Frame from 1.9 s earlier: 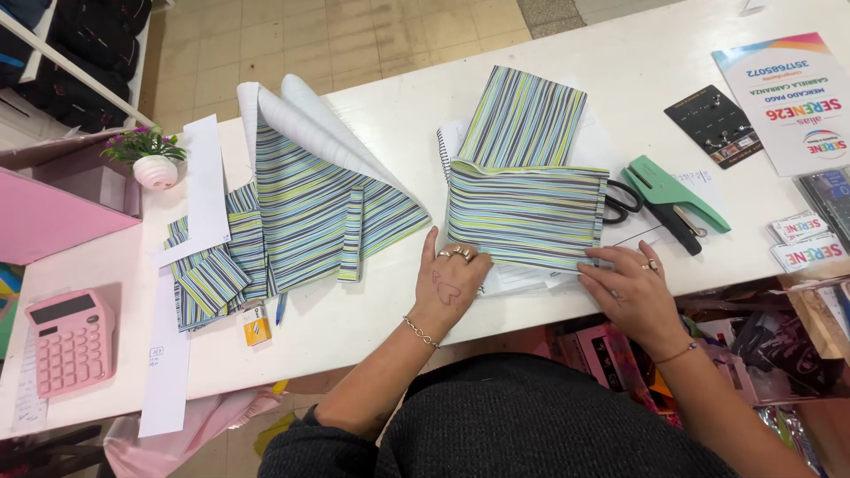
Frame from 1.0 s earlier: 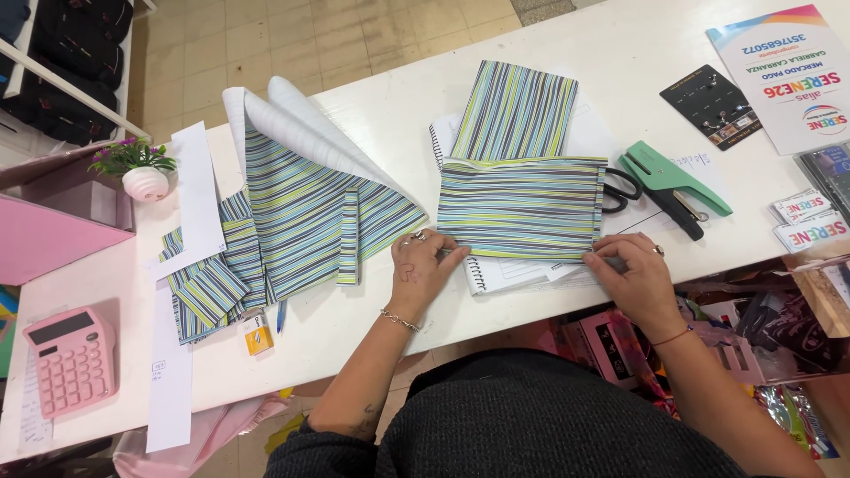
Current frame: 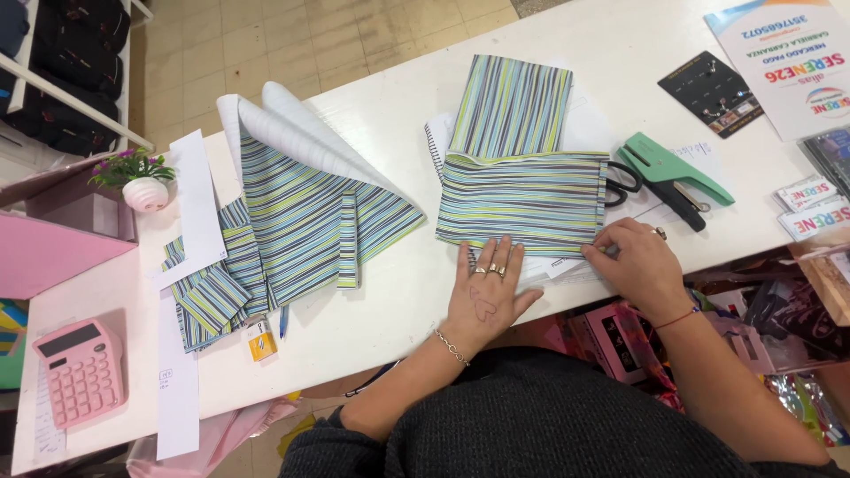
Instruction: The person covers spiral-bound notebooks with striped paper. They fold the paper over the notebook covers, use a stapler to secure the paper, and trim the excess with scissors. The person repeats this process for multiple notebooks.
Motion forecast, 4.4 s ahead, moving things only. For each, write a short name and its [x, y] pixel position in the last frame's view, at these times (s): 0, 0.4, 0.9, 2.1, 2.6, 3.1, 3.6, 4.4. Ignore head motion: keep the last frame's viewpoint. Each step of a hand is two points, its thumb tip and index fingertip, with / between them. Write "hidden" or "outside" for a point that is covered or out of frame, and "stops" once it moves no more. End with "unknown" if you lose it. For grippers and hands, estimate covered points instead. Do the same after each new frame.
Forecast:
left hand: [543, 292]/[521, 245] [547, 301]/[535, 249] [545, 299]/[530, 248] [454, 248]/[443, 240] [523, 272]/[519, 254] [539, 300]/[515, 250] [538, 300]/[515, 250] [575, 264]/[571, 267]
right hand: [585, 250]/[599, 250] [586, 252]/[601, 248] [597, 249]/[603, 233] [523, 298]/[528, 250] [524, 296]/[529, 250] [603, 264]/[617, 237] [602, 263]/[609, 252] [595, 272]/[597, 267]

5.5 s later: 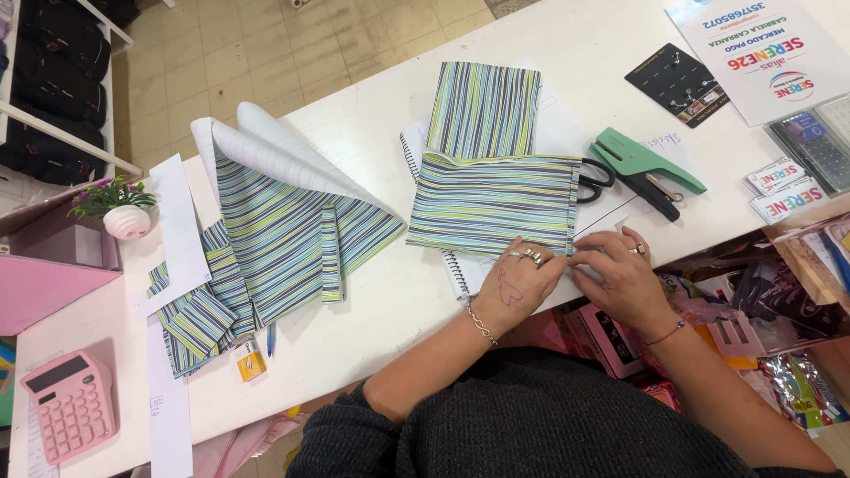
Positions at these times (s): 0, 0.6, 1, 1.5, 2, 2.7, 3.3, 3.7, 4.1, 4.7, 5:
striped paper bag: [493, 204] [497, 202] [500, 206] [493, 211] [480, 215] [466, 215] [465, 215] [466, 212] [487, 200] [489, 206] [490, 207]
green and black stapler: [644, 170] [644, 170] [644, 170] [644, 170] [644, 170] [625, 241] [590, 262] [585, 259] [598, 248] [581, 264] [578, 266]
left hand: [560, 268]/[561, 263] [563, 256]/[559, 250] [504, 239]/[496, 225] [535, 272]/[537, 263] [525, 256]/[532, 249] [505, 239]/[525, 224] [519, 246]/[538, 225] [522, 245]/[537, 225] [518, 242]/[523, 234] [521, 251]/[531, 242] [520, 253]/[530, 243]
right hand: [570, 269]/[572, 263] [571, 260]/[577, 259] [571, 261]/[577, 258] [567, 269]/[570, 258] [592, 230]/[593, 226] [607, 286]/[597, 257] [578, 283]/[576, 255] [560, 284]/[578, 284] [575, 284]/[587, 278] [565, 292]/[573, 280] [563, 287]/[570, 280]

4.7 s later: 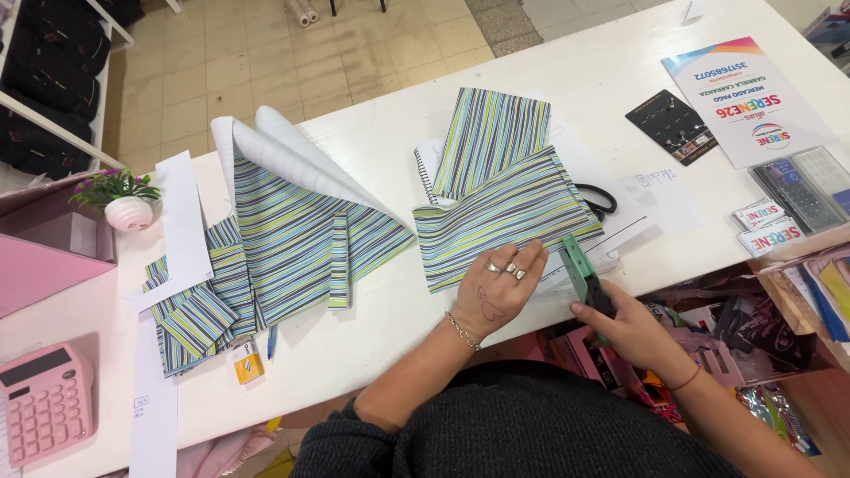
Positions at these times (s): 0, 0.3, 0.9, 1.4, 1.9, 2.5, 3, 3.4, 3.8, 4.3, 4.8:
striped paper bag: [506, 218] [507, 219] [526, 211] [524, 211] [527, 206] [546, 214] [559, 205] [553, 210] [566, 212] [553, 211] [504, 223]
green and black stapler: [584, 280] [583, 282] [579, 286] [577, 287] [576, 284] [571, 285] [580, 284] [566, 284] [560, 294] [574, 294] [667, 204]
left hand: [535, 261]/[544, 254] [534, 264]/[543, 255] [521, 260]/[524, 256] [526, 266]/[531, 260] [527, 263]/[530, 258] [524, 266]/[526, 262] [507, 268]/[514, 264] [514, 271]/[517, 266] [512, 271]/[518, 265] [505, 273]/[511, 266] [453, 285]/[467, 290]
right hand: [570, 306]/[575, 296] [569, 301]/[573, 296] [567, 313]/[571, 303] [560, 305]/[568, 290] [562, 305]/[571, 297] [559, 305]/[562, 293] [567, 307]/[571, 301] [558, 311]/[565, 309] [546, 318]/[551, 291] [561, 324]/[569, 294] [655, 227]/[694, 198]

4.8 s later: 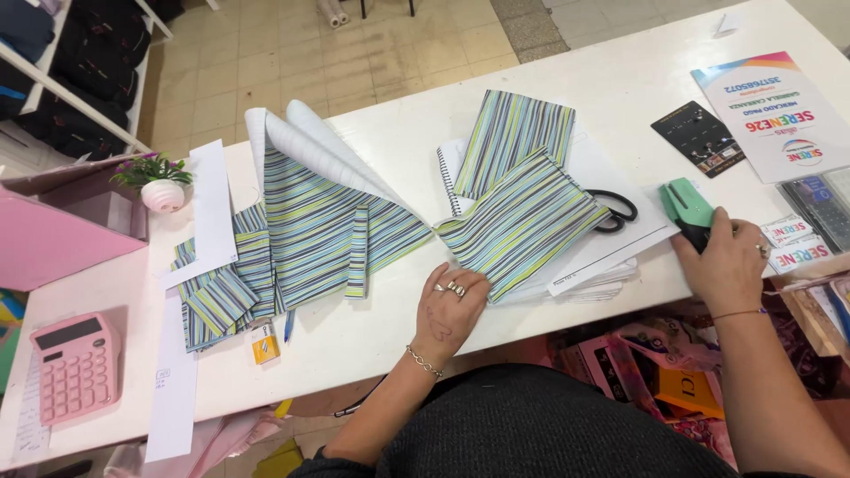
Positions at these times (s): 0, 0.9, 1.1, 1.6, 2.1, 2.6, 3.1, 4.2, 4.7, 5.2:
striped paper bag: [523, 223] [523, 241] [518, 245] [489, 262] [459, 247] [454, 244] [465, 254] [454, 283] [458, 289] [468, 279]
black-handled scissors: [608, 208] [608, 208] [608, 208] [584, 201] [599, 212] [631, 252] [571, 272] [545, 292] [532, 281] [539, 274]
striped paper strip: hidden hidden hidden hidden hidden hidden hidden [493, 214] [506, 225] [529, 232]
left hand: [469, 281]/[482, 287] [459, 229]/[461, 222] [466, 217]/[463, 206] [456, 210]/[456, 206] [430, 201]/[439, 188] [440, 203]/[440, 190] [454, 208]/[448, 188] [469, 231]/[468, 187] [486, 248]/[490, 197] [475, 221]/[480, 211]
right hand: [677, 238]/[719, 211] [580, 237]/[578, 239] [573, 239]/[572, 240] [592, 204]/[601, 192] [635, 226]/[635, 230] [636, 290]/[647, 290] [584, 313]/[615, 308] [543, 311]/[570, 327] [523, 301]/[550, 317] [536, 301]/[560, 317]

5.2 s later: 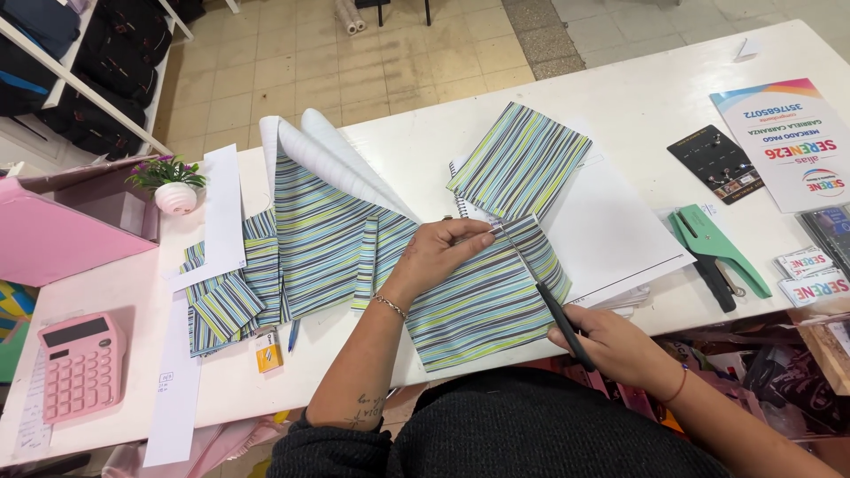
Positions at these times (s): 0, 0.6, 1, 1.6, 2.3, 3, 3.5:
striped paper bag: [475, 300] [474, 304] [472, 303] [500, 274] [515, 229] [520, 266] [514, 325]
black-handled scissors: [549, 300] [541, 297] [537, 293] [600, 228] hidden hidden [591, 253]
striped paper strip: [539, 255] [532, 248] [537, 255] [524, 273] stops
left hand: [486, 242]/[490, 231] [498, 240]/[502, 236] [492, 239]/[498, 236] [457, 217]/[459, 215] [495, 306]/[525, 293] [477, 288]/[512, 277] [480, 315]/[477, 286]
right hand: [545, 325]/[568, 342] [537, 319]/[557, 339] [533, 314]/[559, 339] [611, 254]/[623, 258] [590, 263]/[586, 247] [608, 287]/[600, 268] [575, 292]/[581, 283]

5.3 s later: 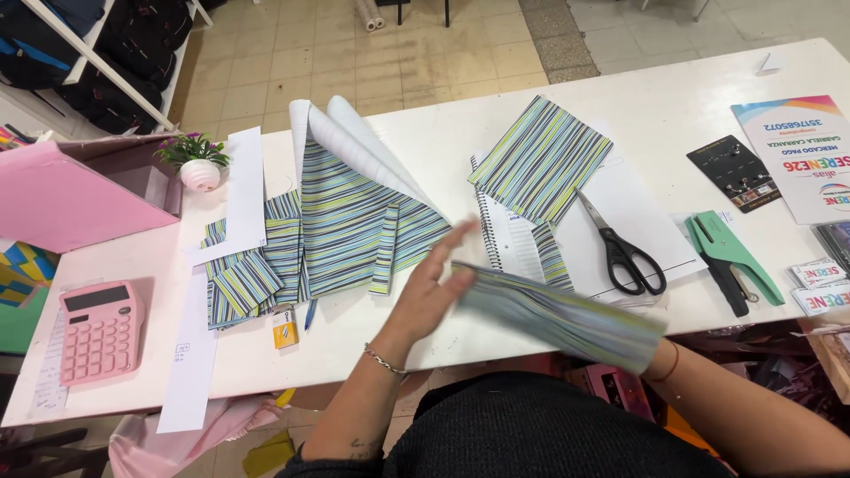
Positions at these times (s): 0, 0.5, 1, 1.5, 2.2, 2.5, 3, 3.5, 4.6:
striped paper bag: [555, 319] [550, 326] [468, 300] [455, 280] [569, 134] [557, 168] [546, 161] [520, 140] [160, 317]
striped paper bag: [541, 161] [541, 161] [541, 161] [541, 161] [541, 161] [541, 161] [532, 134] [542, 138] [105, 326]
left hand: [475, 266]/[470, 225] [463, 277]/[470, 313] [383, 268]/[406, 261] [369, 265]/[390, 255] [512, 192]/[543, 168] [529, 220]/[536, 196] [543, 212]/[518, 186] [474, 185]/[465, 201] [130, 376]/[141, 366]

